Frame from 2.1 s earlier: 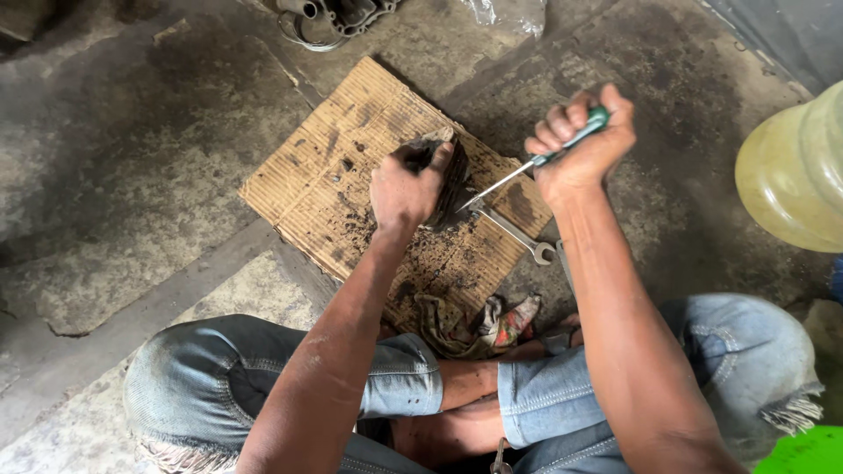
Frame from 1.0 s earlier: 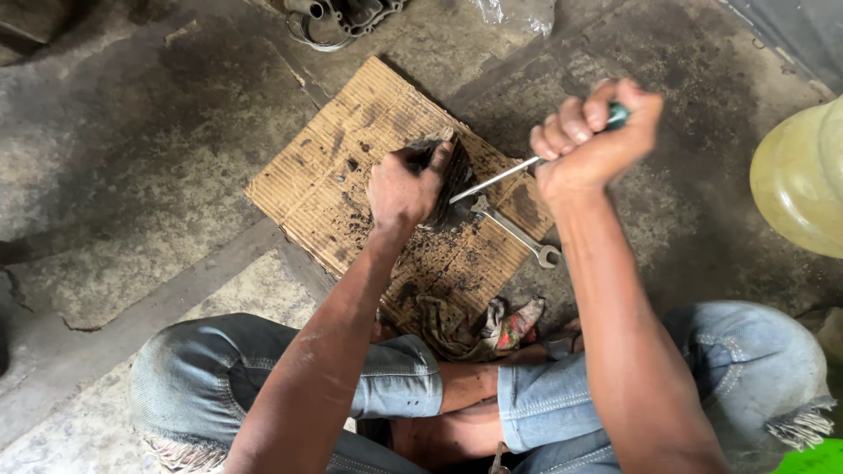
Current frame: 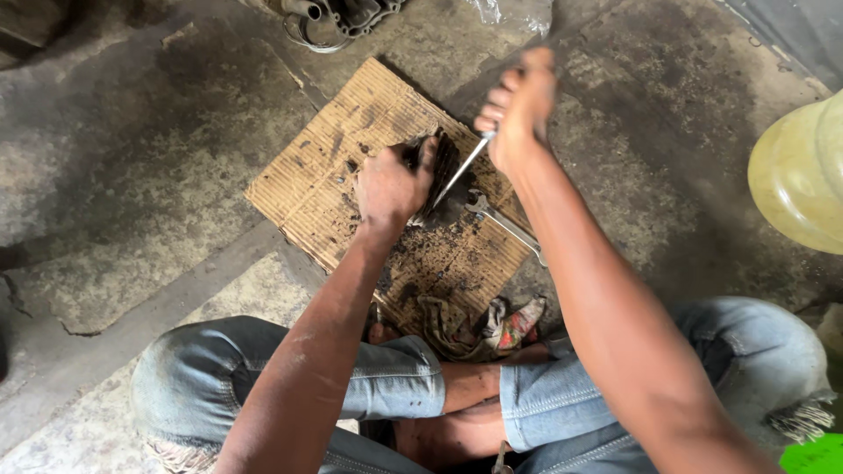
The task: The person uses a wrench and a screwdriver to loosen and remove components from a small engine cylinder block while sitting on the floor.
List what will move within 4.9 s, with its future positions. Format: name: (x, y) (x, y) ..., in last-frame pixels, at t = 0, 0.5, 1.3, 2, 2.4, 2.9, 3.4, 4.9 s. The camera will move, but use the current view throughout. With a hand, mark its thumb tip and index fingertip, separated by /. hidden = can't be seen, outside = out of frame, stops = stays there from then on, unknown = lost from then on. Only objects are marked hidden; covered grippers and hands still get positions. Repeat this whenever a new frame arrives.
green-handled screwdriver: (482, 144) (462, 219) (486, 115) (510, 164) (511, 171) (528, 154) (524, 158) (518, 250)
finned engine cylinder block: (432, 178) (419, 176) (415, 179) (440, 199) (443, 195) stops
left hand: (437, 140)/(410, 156) (402, 131)/(392, 162) (397, 139)/(387, 175) (439, 165)/(442, 163) (449, 157)/(453, 158) (452, 158)/(448, 168) (449, 156)/(448, 165) (445, 160)/(449, 159)
right hand: (525, 59)/(521, 89) (492, 134)/(490, 163) (545, 24)/(530, 67) (579, 99)/(568, 129) (580, 115)/(568, 149) (593, 93)/(582, 120) (589, 107)/(579, 120) (540, 259)/(543, 247)

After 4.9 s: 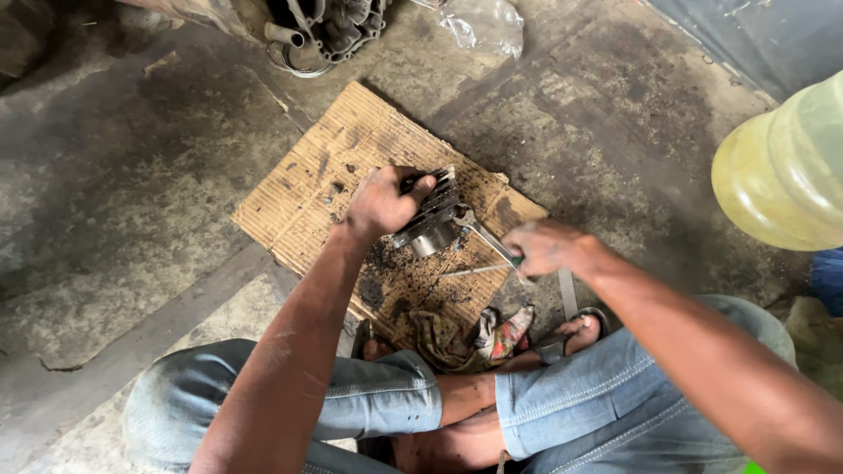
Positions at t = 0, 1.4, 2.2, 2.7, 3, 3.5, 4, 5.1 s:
green-handled screwdriver: (501, 266) (504, 187) (520, 191) (492, 214) (509, 187) (501, 198) (517, 225) hidden
left hand: (429, 183)/(432, 182) (443, 180)/(440, 185) (446, 187)/(447, 182) (439, 188)/(442, 190) (437, 186)/(436, 190) (438, 190)/(442, 184) (430, 181)/(435, 184) (443, 187)/(440, 188)
right hand: (521, 274)/(523, 262) (549, 184)/(535, 179) (537, 188)/(532, 182) (525, 213)/(504, 203) (510, 169)/(533, 184) (518, 173)/(522, 187) (520, 213)/(548, 195) (507, 225)/(515, 221)

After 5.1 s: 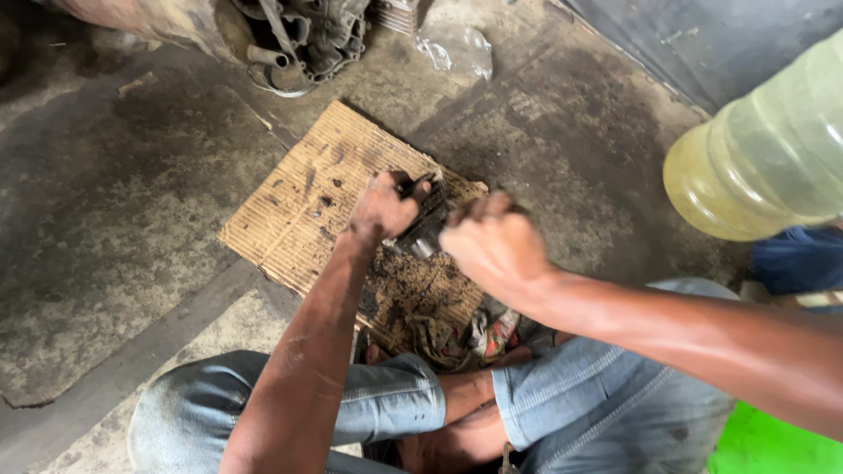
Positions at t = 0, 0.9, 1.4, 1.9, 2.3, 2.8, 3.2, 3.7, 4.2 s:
finned engine cylinder block: (419, 217) (417, 207) (422, 194) (422, 204) (424, 203) (420, 205) (423, 206) (411, 209) (408, 211)
right hand: (484, 210)/(490, 207) (460, 212)/(461, 218) (439, 224)/(442, 229) (455, 176)/(467, 170) (470, 179)/(481, 171) (473, 204)/(482, 211) (482, 201)/(479, 211) (501, 169)/(506, 163) (499, 180)/(506, 167)

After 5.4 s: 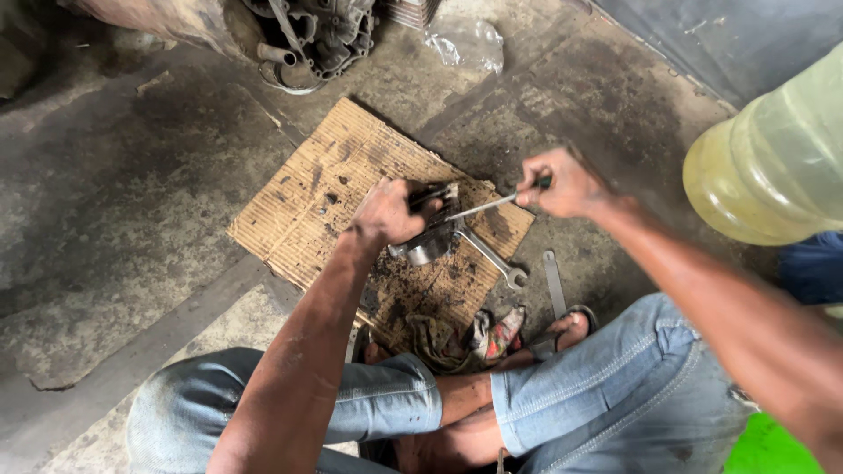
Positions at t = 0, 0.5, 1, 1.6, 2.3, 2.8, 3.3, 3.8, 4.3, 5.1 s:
green-handled screwdriver: (504, 200) (490, 216) (490, 214) (491, 224) (516, 194) (506, 194) (506, 187) (500, 196) (487, 185) (489, 164)
left hand: (433, 209)/(434, 199) (428, 214)/(430, 208) (431, 213)/(434, 203) (426, 204)/(429, 200) (426, 199)/(427, 198) (426, 197)/(428, 195) (426, 193)/(427, 194) stops
right hand: (522, 200)/(529, 199) (495, 205)/(515, 207) (499, 201)/(524, 209) (494, 206)/(509, 200) (526, 184)/(554, 177) (508, 183)/(550, 185) (511, 179)/(550, 175) (507, 181)/(544, 186) (498, 159)/(535, 184) (510, 134)/(524, 143)

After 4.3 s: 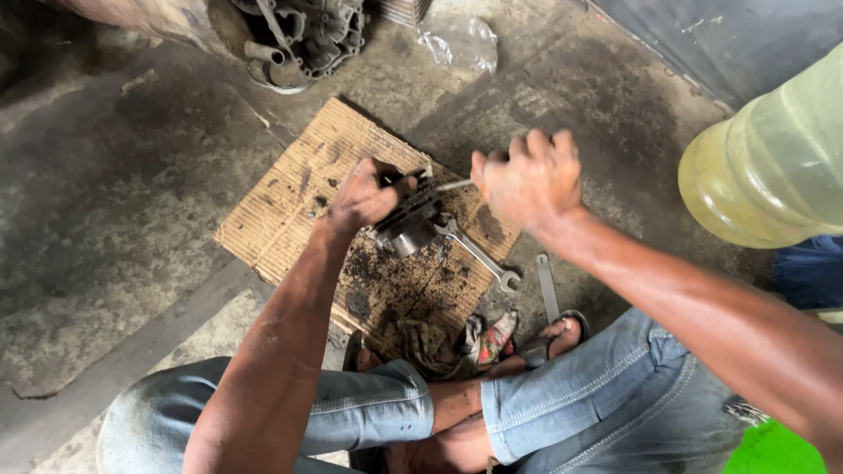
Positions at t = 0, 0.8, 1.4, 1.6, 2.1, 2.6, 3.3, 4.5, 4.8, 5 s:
green-handled screwdriver: (473, 182) (477, 161) (486, 179) (487, 182) (468, 197) (485, 186) (486, 185) (481, 196) (480, 190) (478, 208)
finned engine cylinder block: (406, 212) (404, 217) (407, 218) (406, 217) (404, 220) (397, 217) (410, 216) (419, 224) (418, 221) (416, 228)
left hand: (413, 184)/(407, 191) (411, 186)/(408, 188) (416, 190)/(409, 195) (416, 192)/(411, 198) (411, 198)/(415, 198) (398, 184)/(400, 188) (425, 238)/(398, 211) (426, 243)/(408, 208) (420, 238)/(410, 216) (416, 245)/(417, 203)
right hand: (483, 156)/(521, 181) (497, 131)/(511, 139) (505, 157)/(530, 171) (501, 163)/(524, 182) (483, 175)/(505, 195) (490, 163)/(527, 185) (498, 193)/(498, 176) (493, 177)/(512, 181) (485, 173)/(525, 181) (483, 184)/(523, 203)

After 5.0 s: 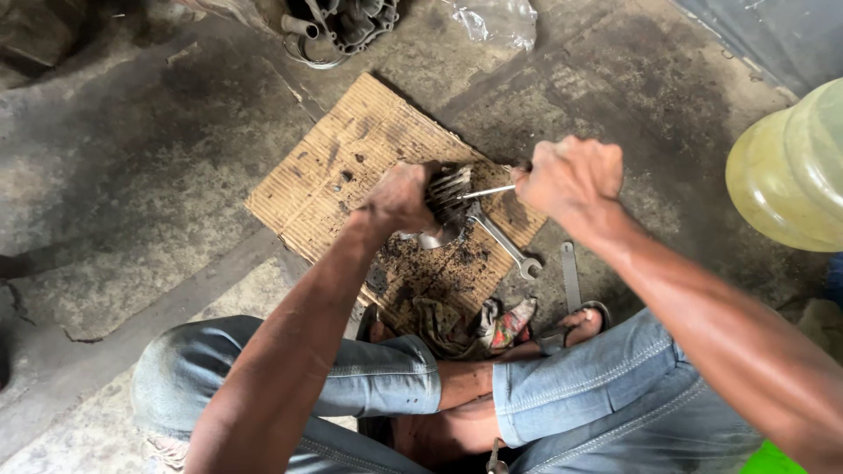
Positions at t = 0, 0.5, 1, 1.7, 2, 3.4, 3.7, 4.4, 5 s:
green-handled screwdriver: (508, 188) (508, 180) (508, 173) (515, 184) (511, 181) (495, 199) (506, 170) (499, 172) (511, 159)
left hand: (441, 221)/(445, 179) (441, 219)/(438, 181) (445, 208)/(440, 190) (438, 226)/(437, 189) (439, 218)/(439, 195) (440, 222)/(444, 185) (448, 216)/(441, 187) stops
right hand: (516, 163)/(557, 186) (490, 206)/(495, 228) (514, 169)/(531, 161) (523, 164)/(564, 182) (518, 164)/(548, 173) (506, 172)/(533, 200) (508, 151)/(541, 165) (502, 140)/(520, 135) (557, 83)/(560, 83)

